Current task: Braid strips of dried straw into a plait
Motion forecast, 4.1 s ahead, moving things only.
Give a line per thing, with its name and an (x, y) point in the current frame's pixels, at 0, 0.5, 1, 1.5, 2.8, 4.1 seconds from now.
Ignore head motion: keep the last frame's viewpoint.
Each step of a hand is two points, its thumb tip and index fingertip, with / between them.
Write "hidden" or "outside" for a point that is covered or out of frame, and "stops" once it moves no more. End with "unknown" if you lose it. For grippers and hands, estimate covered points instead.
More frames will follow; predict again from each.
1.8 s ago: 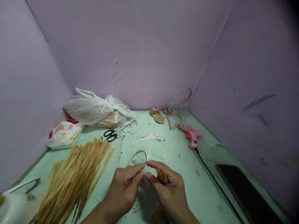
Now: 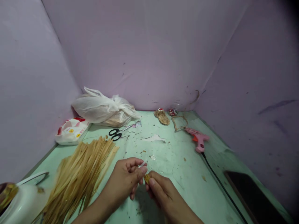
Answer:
small bundle of dried straw strips: (155, 194) (159, 197) (157, 206) (154, 207) (166, 206) (164, 206)
thin roll of white tape: (140, 167) (141, 174) (140, 175) (140, 175) (145, 177) hidden
left hand: (150, 166)/(146, 168) (151, 179)/(149, 183) (145, 175)/(139, 178) (141, 175)/(136, 179) (148, 172)/(145, 188) (153, 175)/(152, 182)
right hand: (148, 178)/(147, 194) (152, 174)/(146, 199) (155, 188)/(144, 177) (159, 187)/(147, 177) (150, 171)/(147, 179) (150, 175)/(150, 179)

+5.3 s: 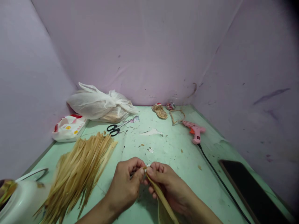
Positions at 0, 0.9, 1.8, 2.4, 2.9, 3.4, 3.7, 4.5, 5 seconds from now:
thin roll of white tape: (142, 170) (141, 165) (134, 157) (139, 162) (140, 160) hidden hidden hidden hidden
left hand: (147, 169)/(147, 177) (142, 161)/(143, 168) (141, 161)/(139, 152) (146, 167)/(145, 158) (145, 161)/(143, 158) (148, 167)/(148, 171) stops
right hand: (146, 168)/(152, 174) (145, 171)/(150, 165) (145, 167)/(140, 172) (143, 170)/(142, 183) (147, 163)/(148, 176) (149, 165)/(146, 174) (148, 169)/(144, 178) (148, 166)/(141, 168) (149, 167)/(146, 165)

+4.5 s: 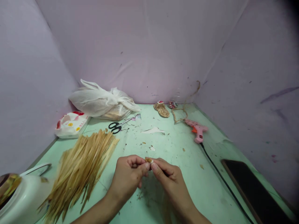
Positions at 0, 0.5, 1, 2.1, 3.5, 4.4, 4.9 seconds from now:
small bundle of dried straw strips: (164, 193) (167, 194) (165, 196) (170, 200) (173, 180) (163, 196) (176, 202)
thin roll of white tape: hidden hidden hidden (154, 153) (142, 185) (145, 186) (144, 190)
left hand: (152, 164)/(148, 170) (151, 165)/(149, 170) (152, 164)/(149, 172) (144, 170)/(160, 160) (151, 166)/(150, 166) (154, 169)/(147, 177) (153, 178)/(151, 177)
right hand: (151, 164)/(143, 165) (152, 165)/(149, 163) (151, 165)/(149, 166) (150, 174)/(154, 177) (159, 167)/(153, 166) (155, 165)/(156, 169) (155, 174)/(158, 178)

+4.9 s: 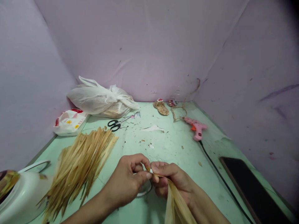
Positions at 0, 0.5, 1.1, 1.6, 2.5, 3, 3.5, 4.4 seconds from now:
small bundle of dried straw strips: (174, 198) (177, 198) (161, 180) (169, 202) (171, 199) (170, 200) (163, 189) (163, 185)
left hand: (152, 175)/(149, 174) (149, 170)/(150, 169) (147, 166)/(142, 167) (150, 164)/(150, 160) (148, 164)/(147, 168) (147, 166)/(149, 170) (145, 167)/(148, 170) (153, 174)/(150, 184)
right hand: (154, 171)/(156, 175) (154, 167)/(151, 171) (146, 175)/(147, 165) (149, 163)/(150, 165) (144, 172)/(148, 165) (146, 165)/(150, 170) (147, 166)/(151, 171) (153, 175)/(153, 183)

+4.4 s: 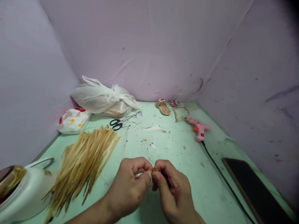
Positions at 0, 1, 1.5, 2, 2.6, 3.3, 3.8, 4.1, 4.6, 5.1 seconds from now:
small bundle of dried straw strips: (164, 184) (161, 181) (153, 175) (125, 175) (141, 176) (141, 177) (142, 180) (141, 182) (142, 183) (143, 184)
left hand: (155, 172)/(151, 182) (115, 121)/(117, 115) (152, 154)/(150, 159) (140, 144)/(138, 147) (152, 159)/(150, 159) (152, 160)/(149, 159) (151, 162)/(149, 160) (148, 162)/(147, 162) (150, 162)/(148, 166) (150, 165)/(149, 167)
right hand: (155, 173)/(155, 182) (155, 152)/(152, 156) (151, 155)/(149, 155) unknown

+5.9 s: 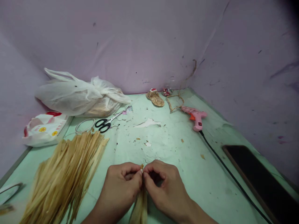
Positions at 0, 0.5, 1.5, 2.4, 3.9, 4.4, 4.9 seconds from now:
left hand: (146, 173)/(148, 177) (145, 173)/(148, 175) (144, 175)/(147, 180) (144, 173)/(151, 178) (143, 176)/(146, 185) stops

